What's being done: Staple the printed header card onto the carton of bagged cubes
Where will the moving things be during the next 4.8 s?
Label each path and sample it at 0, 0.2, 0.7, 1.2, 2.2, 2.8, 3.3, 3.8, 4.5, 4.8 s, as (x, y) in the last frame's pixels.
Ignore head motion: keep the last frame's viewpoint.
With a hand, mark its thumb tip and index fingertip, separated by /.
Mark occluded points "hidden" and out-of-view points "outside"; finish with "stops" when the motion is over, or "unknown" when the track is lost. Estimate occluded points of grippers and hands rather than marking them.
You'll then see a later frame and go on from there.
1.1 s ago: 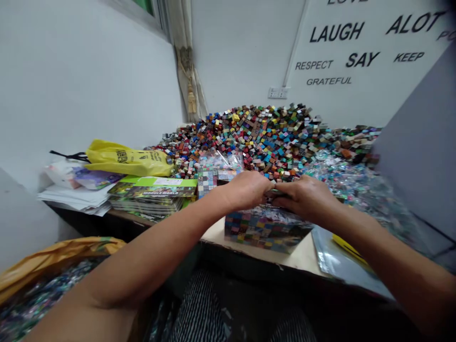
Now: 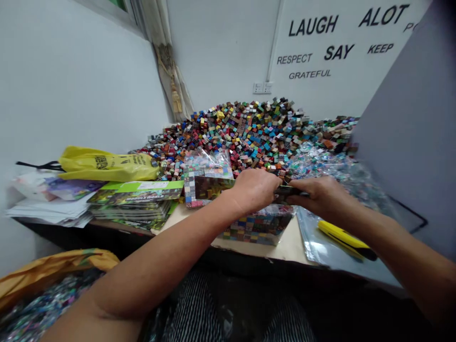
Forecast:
bag of cubes with printed header card: (256, 213) (260, 215) (263, 222) (258, 213) (255, 210) (258, 210) (256, 215) (257, 218) (256, 223) (255, 223)
yellow stapler: (345, 239) (345, 239) (345, 239) (345, 239) (345, 239) (340, 233) (335, 162) (316, 165) (317, 178) (299, 186)
left hand: (272, 193)/(273, 192) (278, 192)/(277, 193) (282, 195)/(284, 199) (274, 192)/(278, 194) (274, 193)/(274, 195) (272, 194)/(273, 199) (271, 195)/(278, 197) (273, 196)/(279, 196) (274, 199)/(279, 198) (276, 198)/(280, 195)

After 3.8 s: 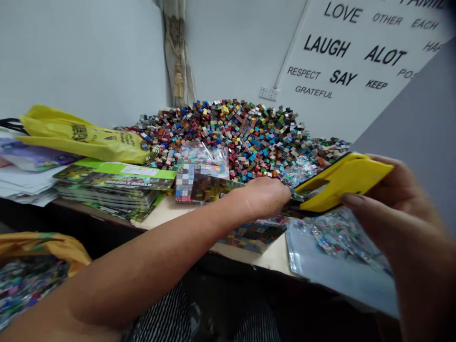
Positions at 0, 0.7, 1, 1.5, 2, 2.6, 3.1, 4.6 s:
bag of cubes with printed header card: (253, 224) (251, 229) (250, 229) (252, 225) (253, 226) (254, 226) (249, 228) (244, 215)
yellow stapler: (338, 184) (336, 198) (309, 201) (305, 199) (315, 198) (317, 201) (318, 198) (309, 237)
left hand: (274, 205)/(278, 205) (275, 208)/(278, 208) (277, 208)/(280, 205) (281, 205)/(284, 197) (294, 228)/(279, 204) (312, 234)/(286, 203) (301, 226)/(284, 205) (208, 200)/(206, 190)
right hand: (340, 197)/(359, 162) (344, 209)/(361, 175) (311, 215)/(324, 185) (304, 207)/(316, 181) (302, 206)/(311, 176) (303, 205)/(311, 180) (293, 180)/(301, 183) (276, 224)/(272, 203)

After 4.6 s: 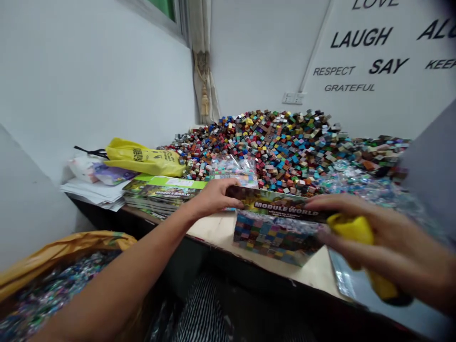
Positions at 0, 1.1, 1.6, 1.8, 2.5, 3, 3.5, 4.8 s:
bag of cubes with printed header card: (281, 222) (278, 220) (296, 222) (296, 225) (285, 230) (281, 229) (280, 230) (270, 235)
yellow stapler: (360, 245) (321, 266) (311, 281) (370, 273) (270, 182) (267, 178) (265, 179) (253, 203)
left hand: (244, 207)/(242, 198) (250, 203)/(252, 195) (259, 210)/(261, 203) (260, 211)/(260, 202) (258, 214)/(260, 207) (257, 215)/(258, 206) (256, 214)/(256, 209) (252, 215)/(253, 216)
right hand: (319, 232)/(312, 211) (280, 251)/(271, 227) (288, 272)/(279, 251) (324, 239)/(319, 233) (262, 151)/(272, 150) (261, 148)/(274, 147) (255, 148)/(268, 148) (246, 181)/(257, 178)

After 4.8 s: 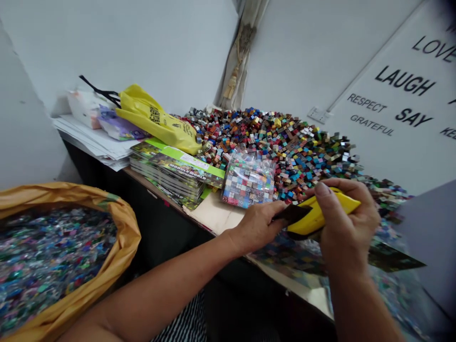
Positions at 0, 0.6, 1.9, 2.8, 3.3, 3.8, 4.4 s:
bag of cubes with printed header card: (306, 249) (311, 251) (340, 250) (337, 245) (329, 241) (326, 244) (325, 249)
yellow stapler: (313, 214) (315, 214) outside (339, 313) (349, 309) outside (424, 220)
left hand: (287, 222)/(288, 224) (318, 249)/(305, 209) (312, 224)/(304, 218) (317, 223)/(327, 226) (334, 226)/(327, 224) (324, 222)/(316, 221) (333, 222)/(324, 223)
right hand: (318, 188)/(321, 188) (314, 189)/(316, 190) outside (324, 290)/(319, 243) (332, 285)/(322, 244) outside (448, 187)/(446, 188)

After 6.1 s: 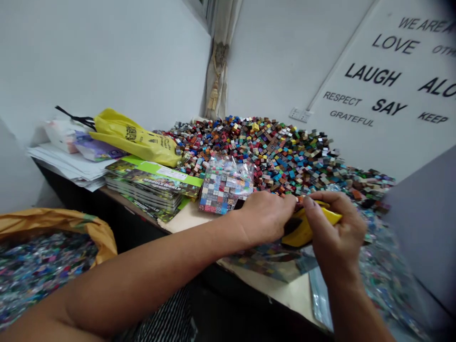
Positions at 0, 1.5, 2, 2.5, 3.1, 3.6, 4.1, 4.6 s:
bag of cubes with printed header card: (276, 251) (289, 254) (288, 248) (286, 245) (285, 245) (291, 241) (300, 240) (293, 250)
yellow stapler: (306, 226) (318, 226) (318, 221) (323, 230) (327, 230) (419, 228) outside (371, 223)
left hand: (283, 222)/(289, 207) (291, 247)/(288, 219) (289, 223)/(290, 210) (289, 217)/(289, 209) (287, 221)/(289, 207) (288, 224)/(288, 215) (299, 223)/(290, 218) (288, 224)/(283, 223)
right hand: (306, 201)/(308, 203) (314, 232)/(312, 207) (313, 220)/(313, 197) (314, 221)/(315, 193) (327, 221)/(326, 194) (448, 221)/outside outside (377, 229)/(404, 195)

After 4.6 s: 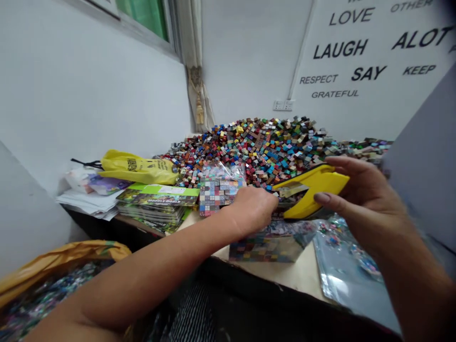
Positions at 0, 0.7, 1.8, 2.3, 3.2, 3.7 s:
bag of cubes with printed header card: (272, 232) (277, 229) (280, 226) stops
yellow stapler: (311, 192) (293, 198) (352, 315) (352, 337) (321, 313) (320, 312)
left hand: (267, 210)/(266, 211) (266, 216)/(268, 222) (355, 338)/(345, 302) outside/(340, 321) outside/(314, 294) (319, 317)/(322, 317)
right hand: (313, 195)/(328, 163) (301, 201)/(304, 169) (363, 281)/(343, 257) (351, 285)/(325, 259) (325, 332)/(323, 277) outside/(339, 294)

